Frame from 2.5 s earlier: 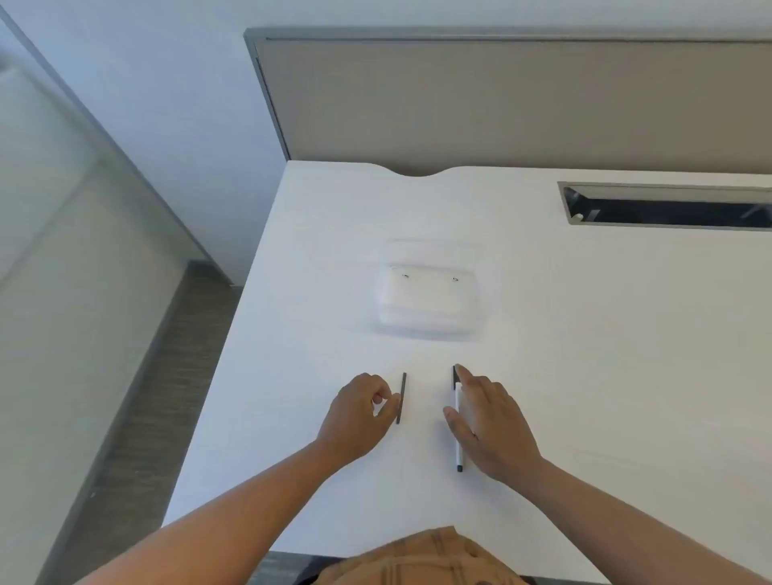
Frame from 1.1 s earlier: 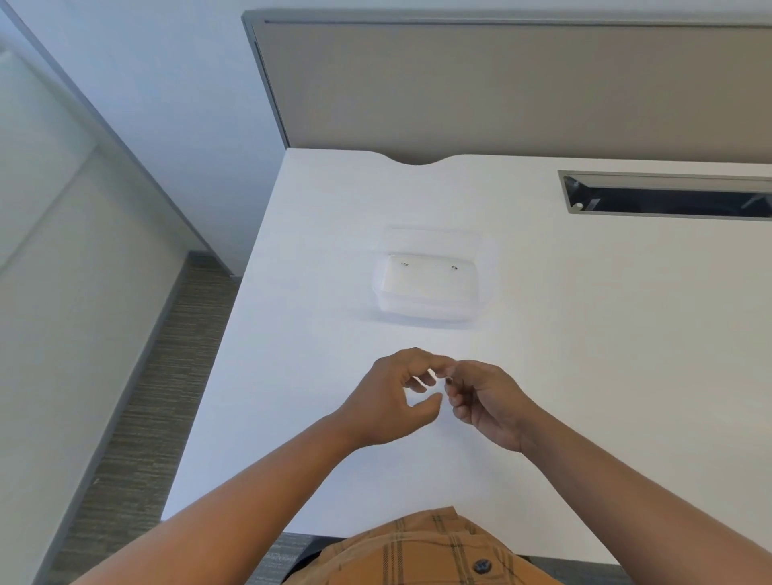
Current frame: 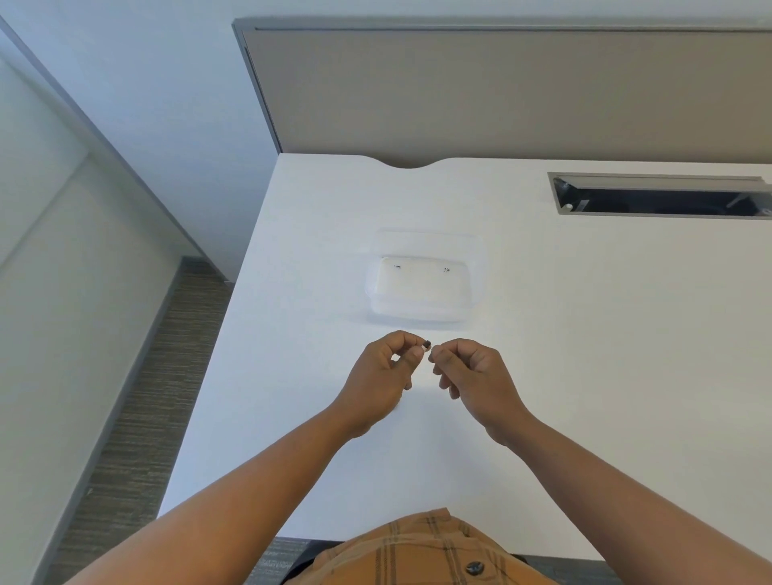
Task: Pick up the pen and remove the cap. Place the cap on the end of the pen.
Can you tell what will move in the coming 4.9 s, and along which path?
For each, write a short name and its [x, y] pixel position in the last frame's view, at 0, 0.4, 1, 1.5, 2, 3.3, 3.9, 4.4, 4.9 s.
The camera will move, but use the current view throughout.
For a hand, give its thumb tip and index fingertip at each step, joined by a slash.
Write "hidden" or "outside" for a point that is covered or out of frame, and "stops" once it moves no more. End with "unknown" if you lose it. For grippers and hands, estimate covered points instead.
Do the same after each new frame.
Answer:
white pen with black cap: [427, 349] [421, 390] [462, 385] [468, 388] [466, 399] [422, 358] [433, 347] [390, 359] [388, 361]
short black pen end plug: [427, 345] [420, 336] hidden hidden hidden hidden [446, 344] [447, 355] [449, 366]
left hand: [419, 347]/[430, 351] [417, 347]/[421, 344] [405, 379]/[408, 391] [413, 385]/[399, 395] [419, 392]/[396, 404] [416, 359]/[421, 370] [435, 350]/[451, 358] [434, 355]/[439, 369] [432, 361]/[422, 375]
right hand: [433, 351]/[429, 365] [416, 364]/[421, 360] [427, 380]/[436, 396] [419, 382]/[441, 401] [431, 394]/[441, 411] [432, 367]/[413, 361] [457, 335]/[451, 367] [446, 350]/[454, 380] [447, 357]/[448, 383]

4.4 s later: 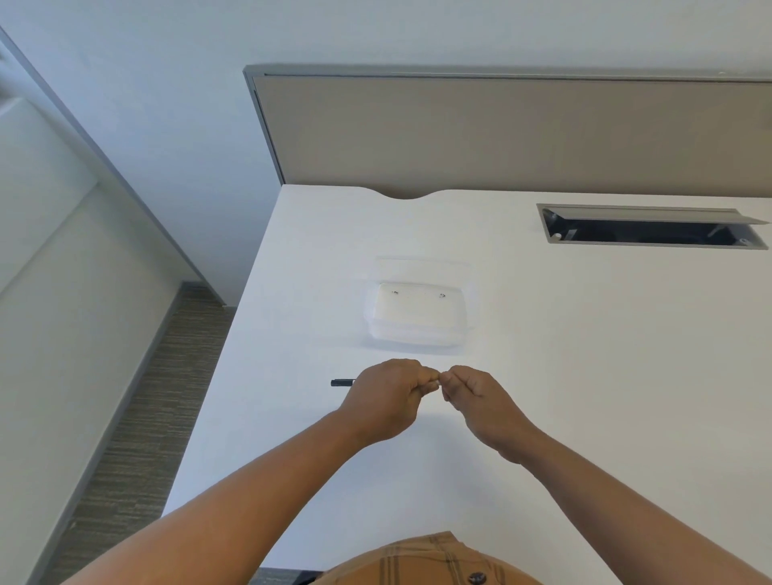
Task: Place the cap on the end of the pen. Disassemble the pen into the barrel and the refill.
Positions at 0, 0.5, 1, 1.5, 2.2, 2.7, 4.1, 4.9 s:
white pen with black cap: [388, 382] [386, 384] [390, 382] [386, 383] [384, 382] [374, 380] [387, 393] [446, 358]
short black pen end plug: [444, 378] [445, 390] hidden hidden hidden [457, 391] [466, 399] hidden
left hand: [431, 379]/[436, 392] [429, 385]/[420, 398] [431, 384]/[426, 394] [428, 388]/[436, 392] [429, 386]/[434, 392] [418, 381]/[423, 384] [407, 356]/[416, 352] [428, 393]/[419, 397]
right hand: [443, 374]/[450, 403] [443, 380]/[445, 407] [441, 385]/[444, 401] [437, 381]/[441, 404] [442, 389]/[443, 398] [473, 395]/[463, 400] [462, 405]/[475, 407] [428, 371]/[432, 374]

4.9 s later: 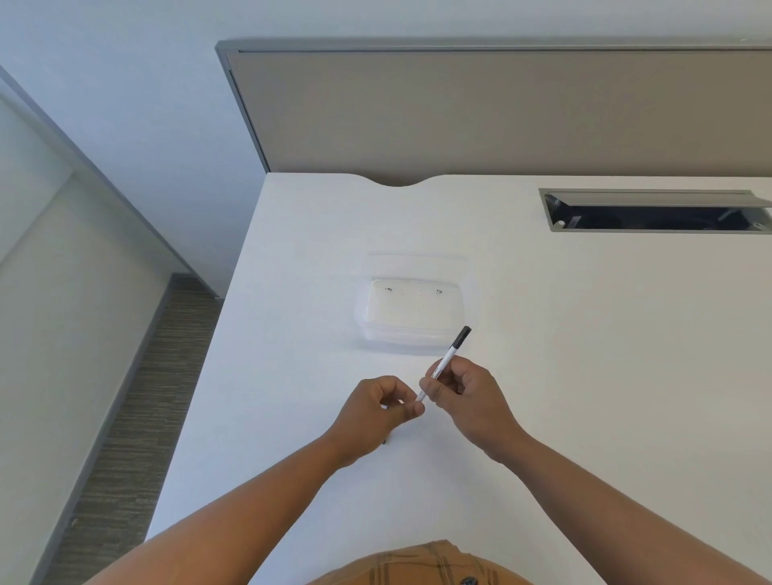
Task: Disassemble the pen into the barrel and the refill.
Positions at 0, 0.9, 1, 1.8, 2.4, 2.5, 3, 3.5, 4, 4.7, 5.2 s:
white pen with black cap: [443, 365] [439, 375] [441, 374] [431, 373] [372, 360] [371, 362] [372, 375] [368, 384] [367, 387] [366, 391] [347, 401]
thin black refill: hidden hidden hidden [414, 401] [420, 403] [419, 400] [426, 397] [430, 397] [433, 395] [436, 400] [441, 369]
left hand: [424, 403]/[414, 406] [374, 459]/[374, 370] [374, 459]/[375, 370] [419, 412]/[416, 384] [405, 389]/[403, 388] [407, 392]/[405, 391] [410, 409]/[407, 391] [383, 396]/[403, 389] [389, 393]/[405, 390] [390, 395]/[406, 393] [376, 387]/[374, 403]
right hand: [423, 380]/[428, 384] [425, 379]/[425, 388] [425, 379]/[423, 385] [420, 380]/[425, 388] [409, 408]/[410, 396] [408, 404]/[410, 394] [420, 395]/[417, 398] [417, 402]/[414, 392] [419, 400]/[415, 400] [424, 403]/[419, 407] [444, 373]/[429, 371]

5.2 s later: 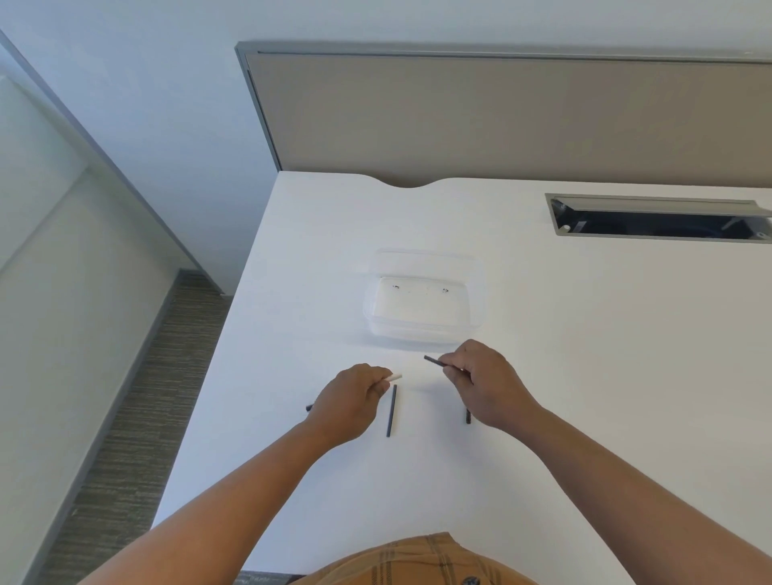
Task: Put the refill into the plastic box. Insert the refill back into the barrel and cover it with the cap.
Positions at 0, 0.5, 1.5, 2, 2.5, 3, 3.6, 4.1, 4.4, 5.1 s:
white pen with black cap: [355, 392] [351, 408] [353, 407] [353, 411] [352, 416] [352, 417] [377, 378] [382, 383] [381, 387] [375, 386]
thin black refill: [392, 411] [392, 411] [392, 411] [392, 411] [392, 411] [411, 392] [426, 355] [438, 354] [438, 359] [421, 358]
thin black refill: [446, 365] [432, 302] [422, 336] stops
left hand: [383, 379]/[381, 395] [372, 378]/[372, 383] [372, 380]/[372, 382] [371, 380]/[371, 386] [368, 383]/[368, 385] [371, 384]/[372, 388] [382, 375]/[394, 371] [394, 378]/[409, 373] [394, 382]/[408, 376] [389, 377]/[404, 369]
right hand: [450, 367]/[435, 365] [441, 297]/[431, 301] [432, 299]/[423, 298] [405, 395]/[403, 398] [392, 413]/[408, 421] [414, 399]/[420, 408] [423, 364]/[424, 359] [434, 357]/[437, 359] [435, 364]/[435, 361] [435, 369]/[441, 349]

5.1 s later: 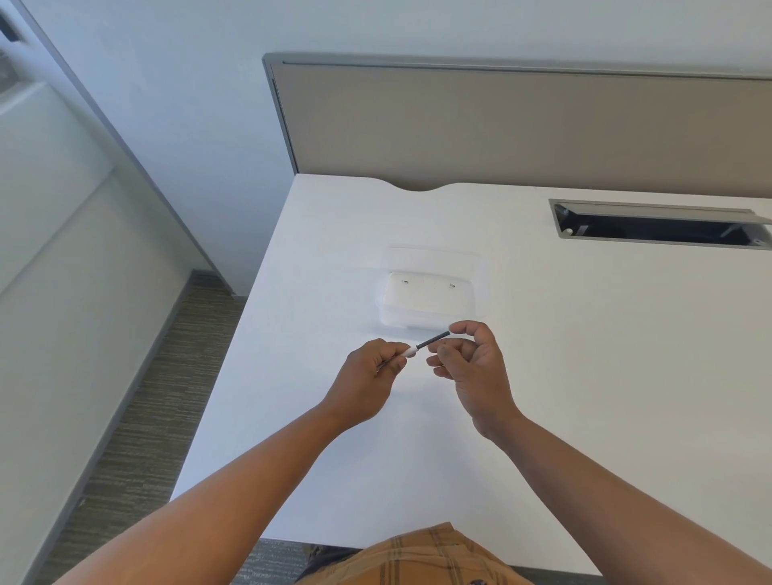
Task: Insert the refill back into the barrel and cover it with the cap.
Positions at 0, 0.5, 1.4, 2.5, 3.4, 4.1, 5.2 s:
short black pen end plug: hidden hidden [472, 390] [432, 339] [434, 354] hidden hidden
thin black refill: [429, 341] [413, 338] hidden hidden hidden hidden hidden
left hand: [399, 358]/[414, 351] [399, 350]/[413, 343] [403, 339]/[410, 330] [401, 349]/[415, 342] [407, 359]/[422, 352] [413, 364]/[427, 367] [416, 353]/[424, 364]
right hand: [443, 349]/[448, 331] [451, 356]/[452, 330] [471, 404]/[477, 393] [440, 345]/[433, 343] [438, 352]/[427, 355] [431, 360]/[434, 380] [439, 346]/[435, 369]

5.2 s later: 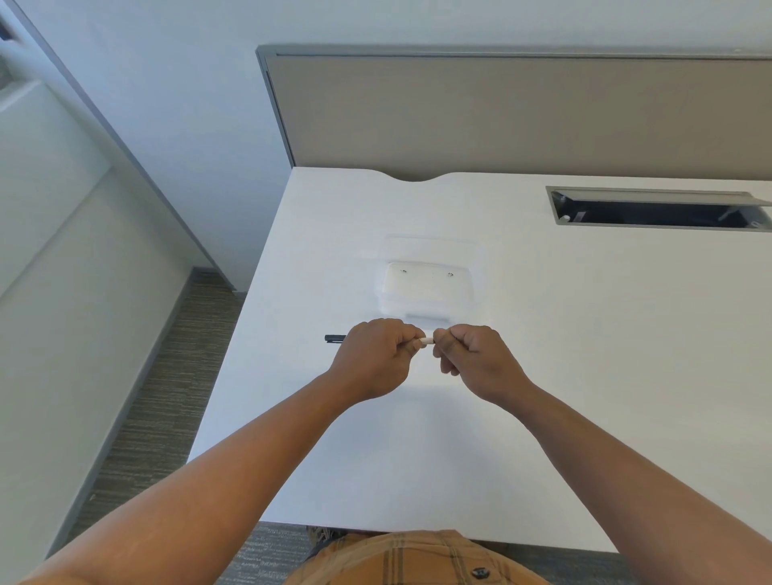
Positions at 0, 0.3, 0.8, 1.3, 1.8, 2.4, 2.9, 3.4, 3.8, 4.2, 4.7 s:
white pen with black cap: [380, 340] [380, 333] [383, 333] [382, 335] [382, 338] [384, 340] [386, 339] [389, 341] [389, 340] [392, 340] [396, 337]
left hand: [415, 338]/[423, 349] [414, 330]/[421, 343] [418, 332]/[422, 346] [415, 330]/[419, 348] [418, 332]/[421, 349] [419, 336]/[424, 353] [421, 333]/[424, 352] [427, 336]/[431, 355] stops
right hand: [437, 331]/[434, 354] [440, 340]/[435, 335] [439, 326]/[443, 354] [442, 338]/[437, 338] [440, 335]/[438, 344] [442, 343]/[439, 343] [445, 337]/[441, 346] [447, 337]/[447, 357] [448, 336]/[444, 344] [448, 339]/[456, 360] [454, 336]/[464, 353]

